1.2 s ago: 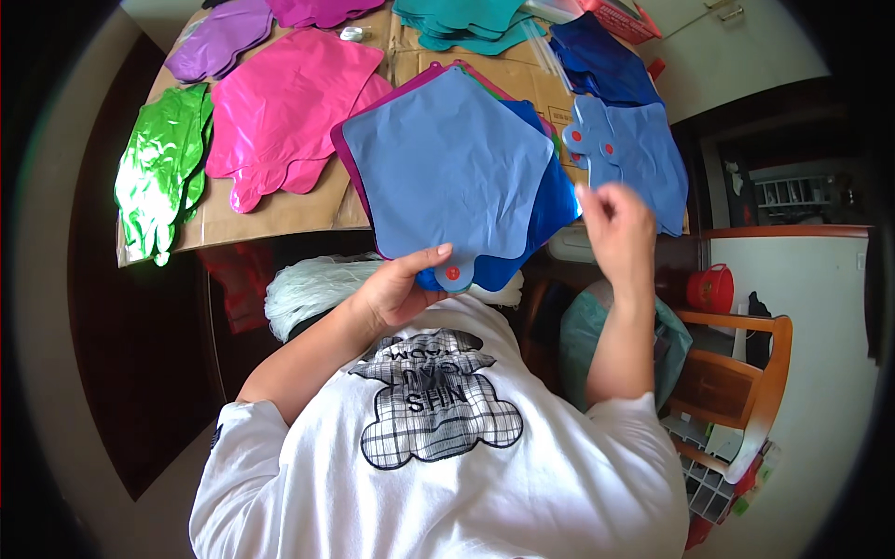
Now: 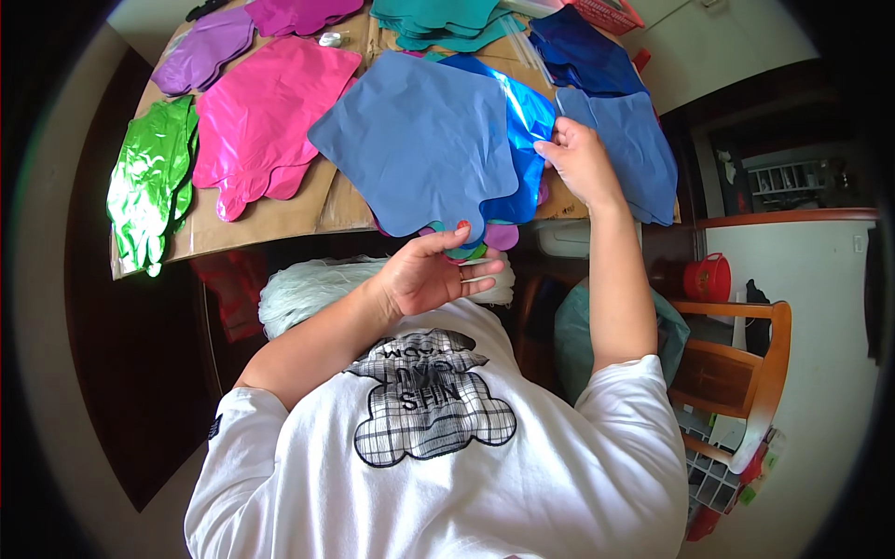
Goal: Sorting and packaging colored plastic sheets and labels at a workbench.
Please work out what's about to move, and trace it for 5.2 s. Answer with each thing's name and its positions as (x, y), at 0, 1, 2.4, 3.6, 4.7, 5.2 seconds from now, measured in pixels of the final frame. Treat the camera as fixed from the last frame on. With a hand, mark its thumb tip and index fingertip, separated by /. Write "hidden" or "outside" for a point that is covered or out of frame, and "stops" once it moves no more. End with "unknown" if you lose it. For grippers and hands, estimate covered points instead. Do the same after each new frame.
stack of star-shaped foil balloons with light blue top sheet: (422, 144) (432, 161) (430, 164) (434, 160) (439, 169) (457, 178)
left hand: (459, 222)/(474, 232) (461, 250)/(482, 265) (459, 236)/(485, 258) (456, 256)/(467, 261) (464, 235)/(469, 249) (466, 253)/(472, 265)
right hand: (535, 145)/(536, 140) (537, 228)/(519, 236) (510, 278)/(511, 262) (504, 91)/(515, 76) (415, 81)/(429, 70) (462, 67)/(488, 74)

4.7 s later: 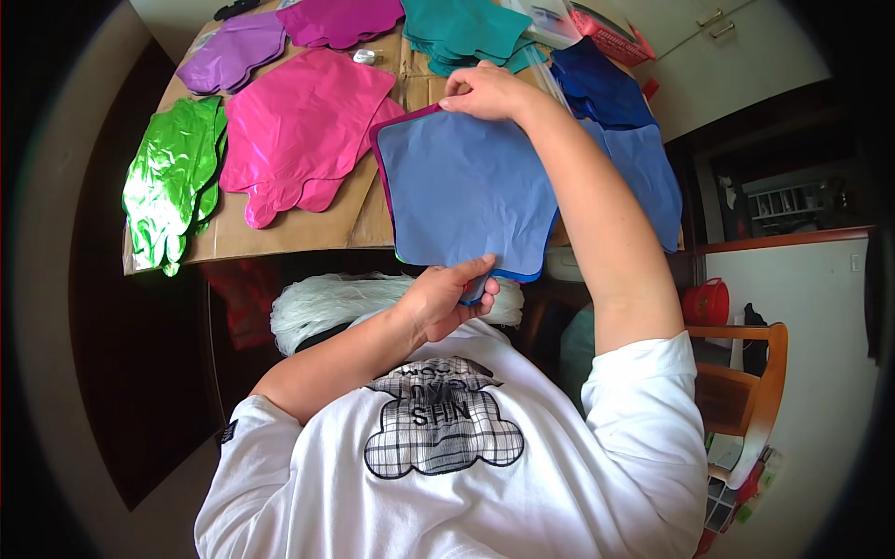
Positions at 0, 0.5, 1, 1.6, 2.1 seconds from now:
stack of star-shaped foil balloons with light blue top sheet: (466, 191) (484, 202) (477, 207) (483, 214) (486, 196)
left hand: (488, 256)/(492, 270) (490, 273)/(495, 285) (483, 272)/(484, 286) (472, 283)/(484, 297) (499, 277)/(505, 288)
right hand: (446, 105)/(458, 94) (492, 95)/(515, 103) (584, 194)/(577, 225) (560, 201)/(553, 192) (481, 94)/(499, 109)

